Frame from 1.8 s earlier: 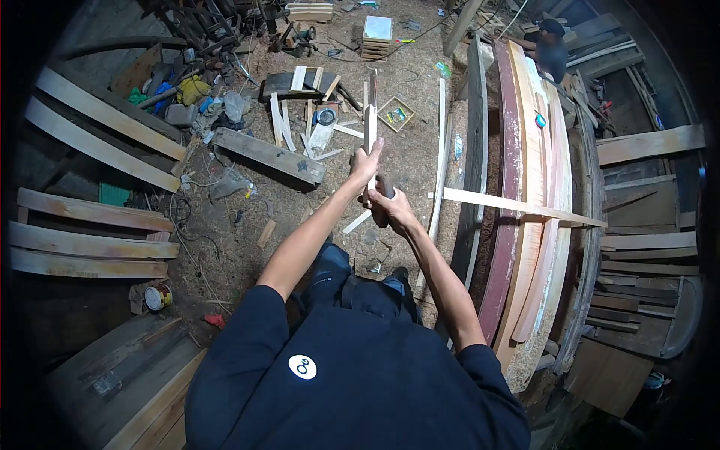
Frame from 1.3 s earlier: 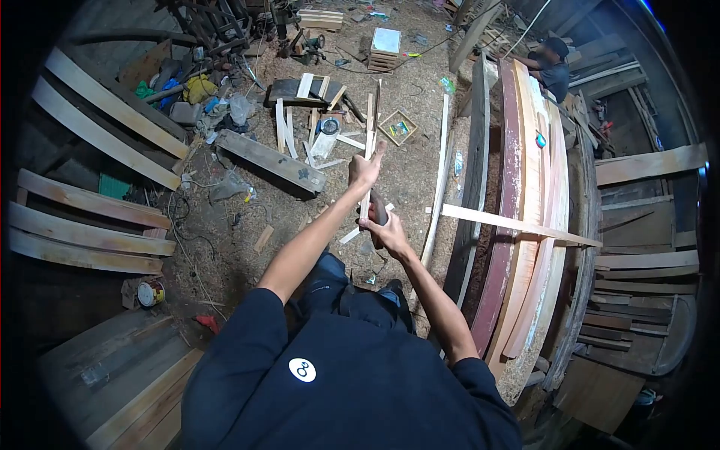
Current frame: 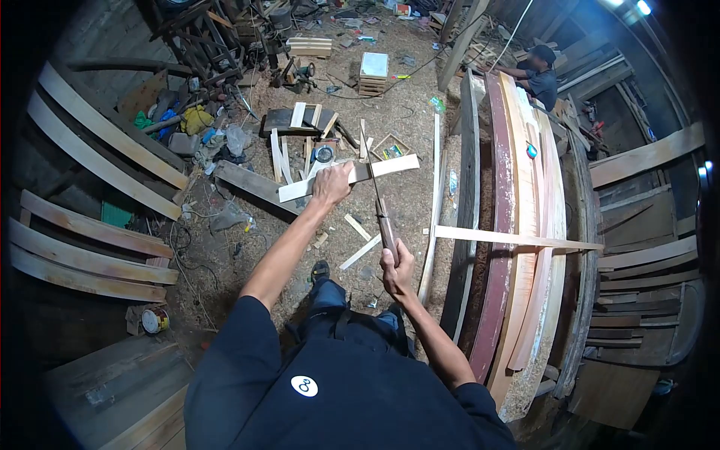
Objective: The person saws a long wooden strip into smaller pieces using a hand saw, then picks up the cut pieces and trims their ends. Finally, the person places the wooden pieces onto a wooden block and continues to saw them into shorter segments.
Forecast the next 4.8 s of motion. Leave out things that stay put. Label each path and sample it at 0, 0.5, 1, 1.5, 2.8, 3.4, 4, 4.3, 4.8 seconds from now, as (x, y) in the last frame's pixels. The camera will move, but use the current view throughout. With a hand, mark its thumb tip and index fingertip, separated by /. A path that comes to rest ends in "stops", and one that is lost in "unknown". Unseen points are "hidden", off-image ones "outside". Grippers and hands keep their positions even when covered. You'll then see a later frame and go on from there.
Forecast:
hand saw with wooden handle: (378, 200) (372, 203) (370, 182) (374, 199) (388, 206) (364, 191) (353, 197) (368, 192) (355, 200)
long pale wooden strip: (349, 175) (338, 167) (345, 173) (340, 165) (354, 176) (338, 175) (327, 177) (346, 182) (330, 176)
left hand: (341, 178)/(345, 171) (338, 166)/(335, 161) (338, 176)/(342, 173) (338, 167)/(341, 160) (353, 180)/(355, 173) (333, 175)/(335, 171) (326, 175)/(325, 173) (336, 186)/(347, 177) (325, 180)/(329, 176)
right hand: (386, 249)/(387, 254) (384, 240)/(381, 248) (378, 220)/(380, 225) (384, 235)/(384, 244) (397, 239)/(394, 249) (374, 216)/(377, 227) (362, 219)/(364, 227) (377, 221)/(375, 234) (363, 227)/(365, 234)

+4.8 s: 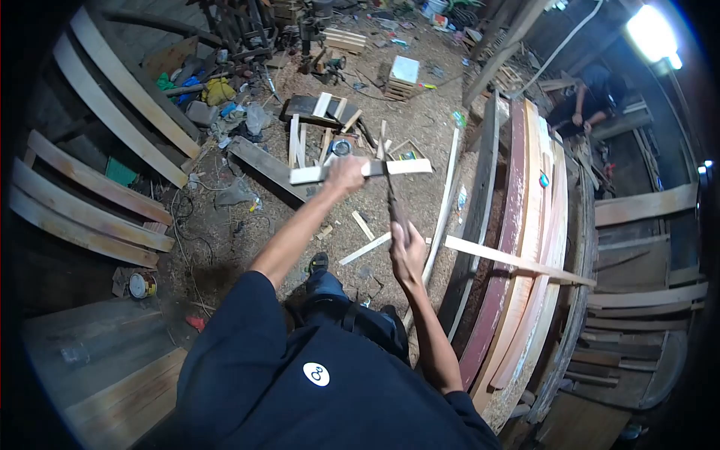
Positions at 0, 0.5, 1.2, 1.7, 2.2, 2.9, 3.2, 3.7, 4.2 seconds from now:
hand saw with wooden handle: (391, 197) (384, 205) (314, 194) (319, 208) (319, 209) (325, 212) (323, 217) (324, 216) (327, 206)
long pale wooden strip: (361, 170) (358, 194) (303, 189) (314, 195) (314, 197) (318, 201) stops
left hand: (356, 172)/(360, 169) (351, 195)/(355, 190) (306, 195)/(306, 182) (317, 201)/(318, 193) (315, 197)/(316, 188) (323, 205)/(324, 199) stops
right hand: (396, 223)/(394, 232) (395, 231)/(392, 241) (311, 215)/(314, 224) (313, 220)/(314, 225) (314, 222)/(315, 227) (317, 227)/(318, 231) (315, 233)/(315, 236) (316, 232)/(316, 235) (319, 220)/(318, 225)

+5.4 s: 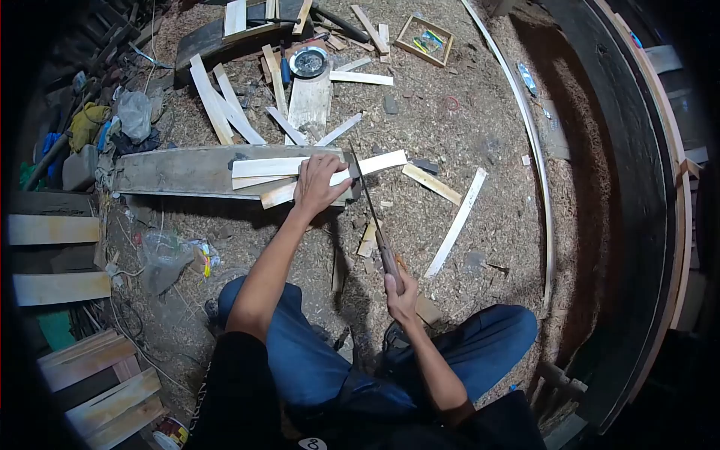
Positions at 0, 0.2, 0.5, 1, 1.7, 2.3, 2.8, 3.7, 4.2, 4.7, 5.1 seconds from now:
hand saw with wooden handle: (376, 225) (374, 217) (379, 224) (391, 208) (367, 178) (365, 176) (368, 196) (376, 233) (394, 219) (362, 163) (359, 170)
right hand: (388, 274)/(387, 279) (385, 269)/(385, 270) (391, 273)/(391, 275) (399, 258)/(395, 254) (379, 222)/(372, 230) (383, 217)/(375, 228) (379, 244)/(376, 253) (383, 282)/(383, 285) (405, 280)/(397, 274) (377, 202)/(373, 213) (373, 209)/(373, 224)

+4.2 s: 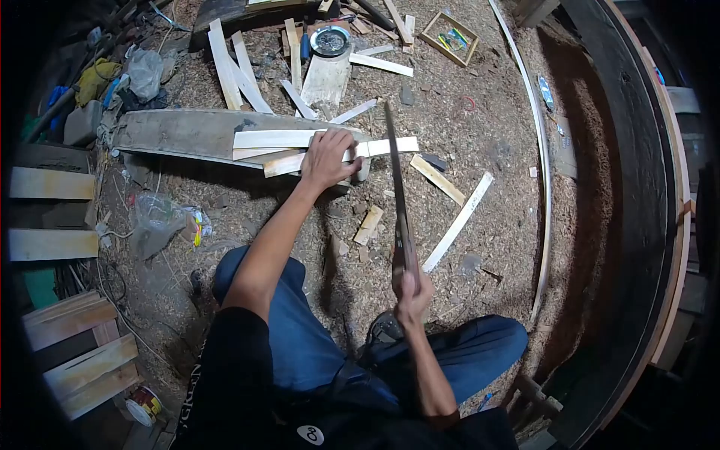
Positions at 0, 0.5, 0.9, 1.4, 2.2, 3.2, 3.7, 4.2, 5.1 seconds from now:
hand saw with wooden handle: (401, 208) (375, 147) (371, 154) (388, 212) (373, 165) (387, 182) (373, 163) (373, 163) (392, 182)
right hand: (404, 273)/(396, 266) (385, 189)/(379, 200) (380, 196)/(376, 211) (399, 269)/(394, 276) (378, 203)/(376, 213) (394, 245)/(387, 254) (381, 203)/(379, 216) (381, 202)/(373, 211) (396, 239)/(388, 244)

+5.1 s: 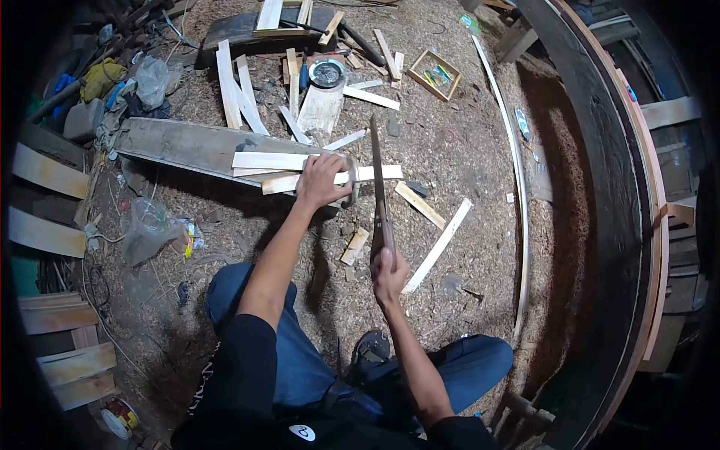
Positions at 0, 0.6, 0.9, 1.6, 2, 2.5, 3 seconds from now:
hand saw with wooden handle: (380, 200) (363, 189) (365, 210) (362, 204) (357, 203) (355, 203) (382, 184)
long pale wooden strip: (333, 178) (332, 177) (305, 182) (315, 177) (316, 175) (312, 174) (319, 179)
shorter pale wooden strip: (281, 162) (281, 162) (287, 168) (271, 169) (272, 166) (273, 162) (334, 162)
left hand: (349, 182)/(342, 171) (350, 182)/(342, 171) (344, 169)/(335, 159) (325, 178)/(309, 151) (294, 171)/(291, 155) (288, 167)/(288, 148) (343, 171)/(342, 153)
right hand: (384, 250)/(376, 257) (367, 227)/(366, 240) (368, 256)/(365, 267) (368, 244)/(358, 247) (360, 245)/(354, 251) (357, 244)/(354, 243) (371, 219)/(371, 222)

